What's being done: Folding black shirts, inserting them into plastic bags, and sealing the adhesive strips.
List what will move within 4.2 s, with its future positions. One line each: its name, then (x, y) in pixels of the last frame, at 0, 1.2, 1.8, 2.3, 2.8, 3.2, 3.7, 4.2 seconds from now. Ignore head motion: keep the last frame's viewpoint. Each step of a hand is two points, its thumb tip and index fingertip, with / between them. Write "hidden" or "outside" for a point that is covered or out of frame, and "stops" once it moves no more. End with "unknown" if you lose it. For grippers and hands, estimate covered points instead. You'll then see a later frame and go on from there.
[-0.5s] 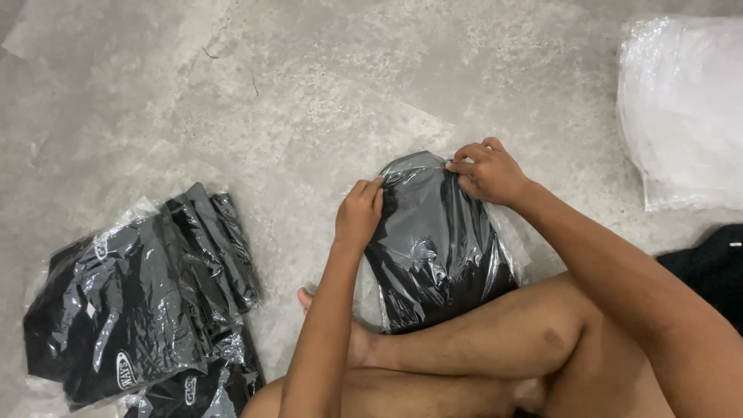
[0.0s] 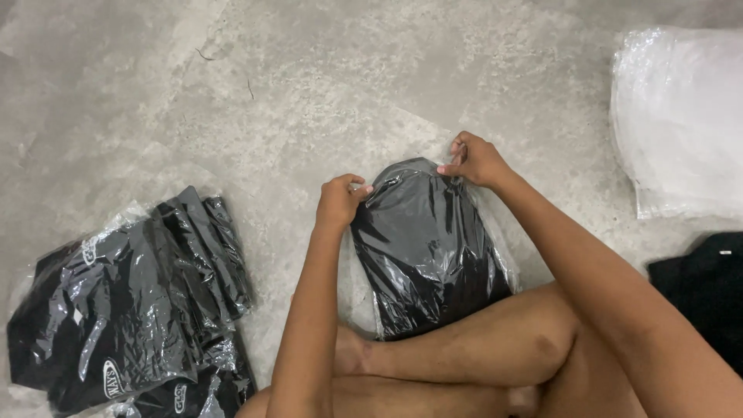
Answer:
black shirt in clear plastic bag: (427, 248) (427, 238) (391, 181) (388, 187) (413, 217) (404, 238) (399, 239) (396, 236)
left hand: (368, 191)/(364, 185) (354, 215)/(356, 199) (370, 248)/(371, 250) (371, 238)/(350, 228) (330, 256)/(313, 243) (338, 262)/(322, 256) (370, 261)/(323, 245) (378, 248)/(347, 225)
right hand: (443, 174)/(449, 158) (469, 166)/(447, 153) (459, 208)/(455, 209) (424, 225)/(424, 199) (393, 271)/(405, 250) (420, 239)/(423, 208) (431, 216)/(450, 185) (411, 218)/(425, 178)

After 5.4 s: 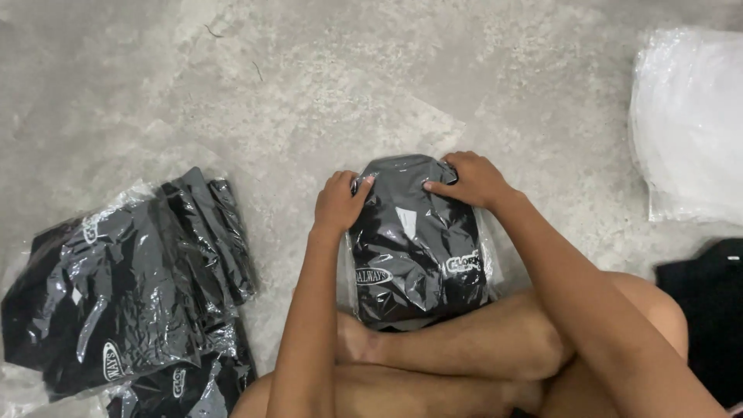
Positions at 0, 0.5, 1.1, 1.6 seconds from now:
black shirt in clear plastic bag: (416, 240) (414, 234) (416, 235) (412, 226)
left hand: (370, 180)/(358, 180) (367, 193)/(355, 180) (385, 193)/(366, 166) (368, 235)/(349, 232)
right hand: (429, 187)/(443, 169) (443, 191)/(449, 162) (419, 200)/(434, 157) (425, 197)/(460, 154)

